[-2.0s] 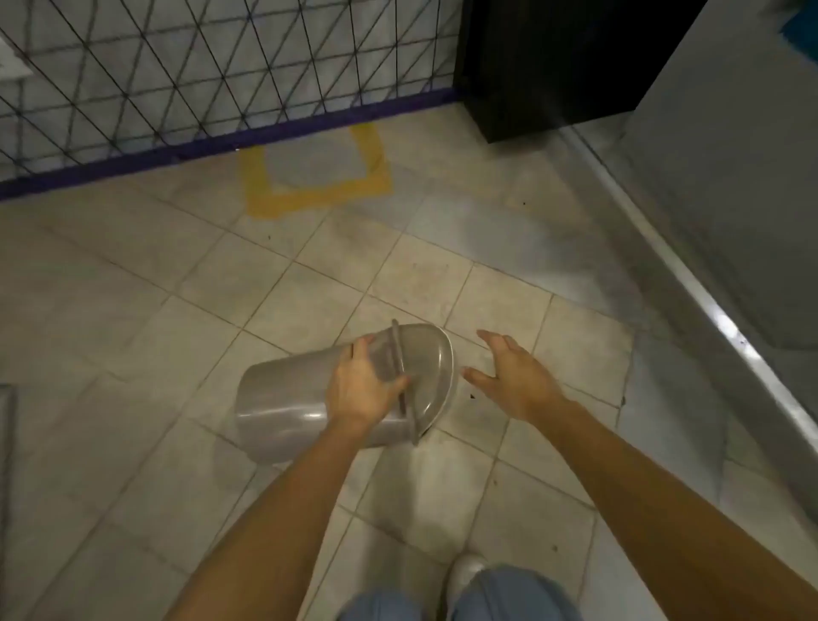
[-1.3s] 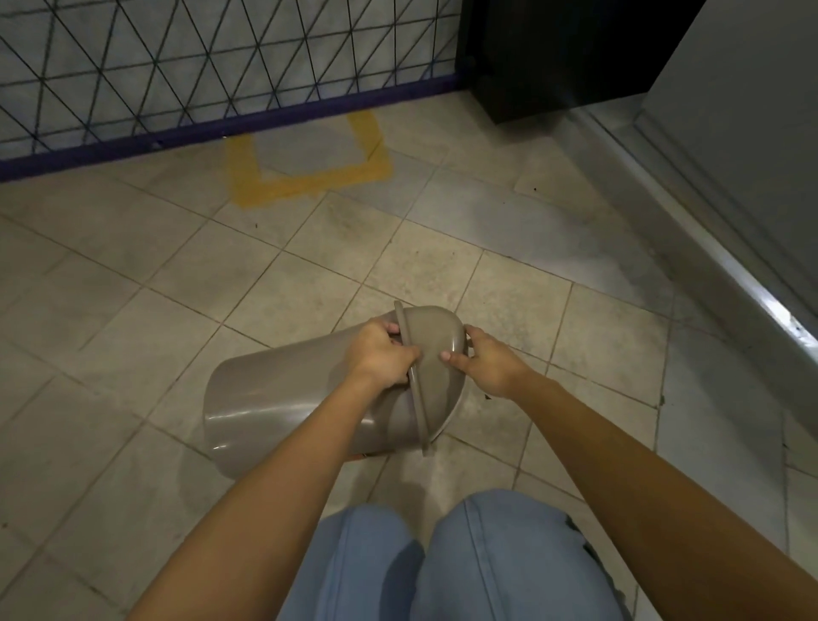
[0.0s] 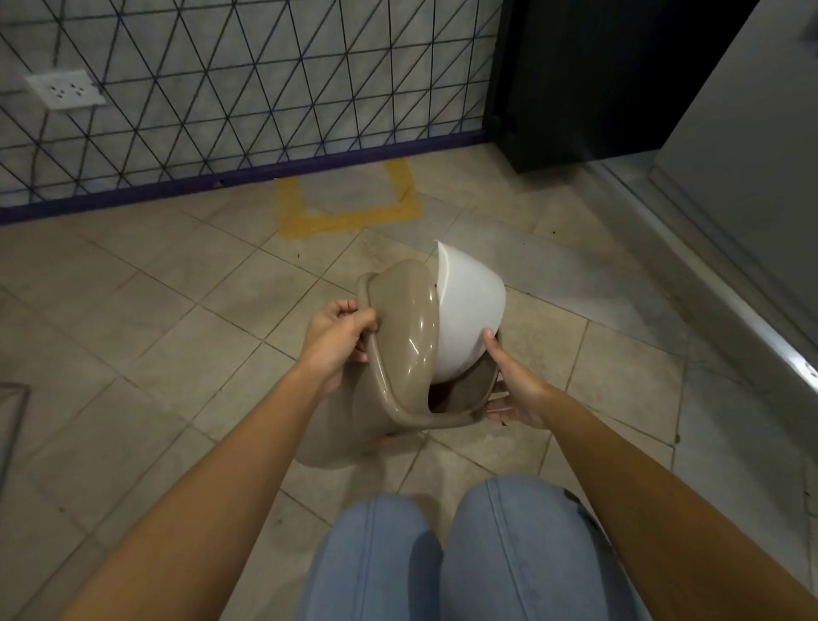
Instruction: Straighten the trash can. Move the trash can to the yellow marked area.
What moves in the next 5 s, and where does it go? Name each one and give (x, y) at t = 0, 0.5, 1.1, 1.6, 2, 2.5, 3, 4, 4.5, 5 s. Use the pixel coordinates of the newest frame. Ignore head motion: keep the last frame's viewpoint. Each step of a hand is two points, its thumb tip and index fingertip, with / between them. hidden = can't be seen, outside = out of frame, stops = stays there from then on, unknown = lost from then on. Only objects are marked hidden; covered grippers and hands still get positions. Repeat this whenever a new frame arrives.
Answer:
beige trash can with white swing lid: (403, 356) (418, 346) (412, 350) (405, 352) (402, 351) (400, 335) (392, 302) (375, 243) (355, 204) (356, 184)
left hand: (374, 325)/(365, 312) (349, 323)/(347, 305) (330, 356)/(336, 316) (315, 357)/(311, 316) (379, 416)/(319, 322) (379, 409)/(330, 319) (386, 361)/(327, 288) (380, 294)/(319, 250) (350, 241)/(305, 214) (351, 213)/(311, 183)
right hand: (485, 327)/(480, 356) (486, 323)/(482, 344) (473, 374)/(489, 342) (455, 399)/(488, 313) (451, 411)/(471, 295) (443, 394)/(461, 284) (433, 355)/(452, 259) (416, 280)/(423, 223) (392, 240)/(406, 191) (393, 220)/(404, 182)

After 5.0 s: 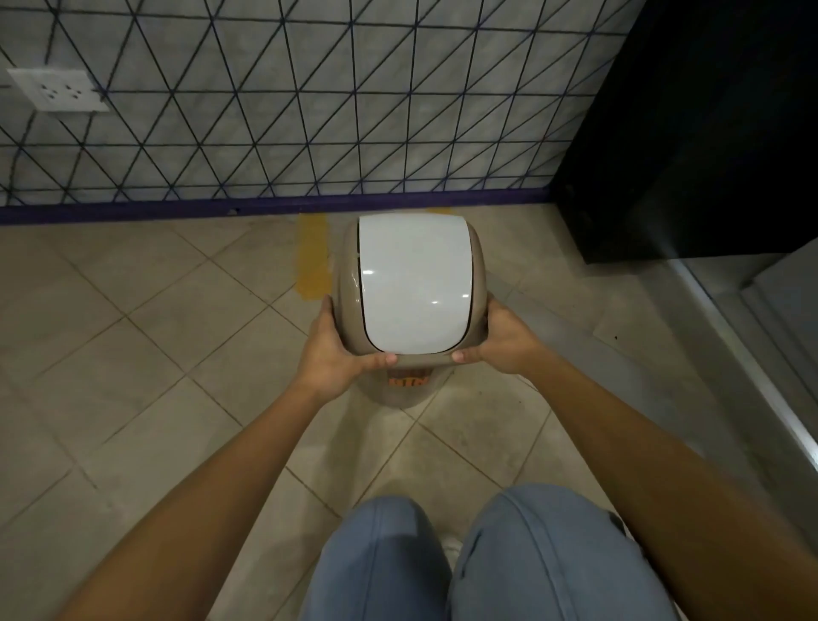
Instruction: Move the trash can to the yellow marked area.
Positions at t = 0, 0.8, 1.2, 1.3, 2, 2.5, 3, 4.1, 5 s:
beige trash can with white swing lid: (410, 303) (408, 238) (404, 227) (402, 220) (396, 199) (394, 182) (391, 176) (380, 146) (382, 144)
left hand: (402, 360)/(351, 292) (403, 277)/(338, 240) (397, 268)/(340, 231) (395, 260)/(340, 223) (386, 234)/(342, 197) (380, 211)/(345, 176) (367, 203)/(338, 172) (353, 169)/(325, 145) (366, 177)/(332, 139)
right hand: (451, 362)/(468, 298) (444, 282)/(459, 227) (440, 270)/(456, 217) (437, 264)/(452, 212) (429, 237)/(445, 188) (429, 210)/(447, 172) (426, 199)/(439, 181) (410, 170)/(428, 153) (409, 173)/(433, 131)

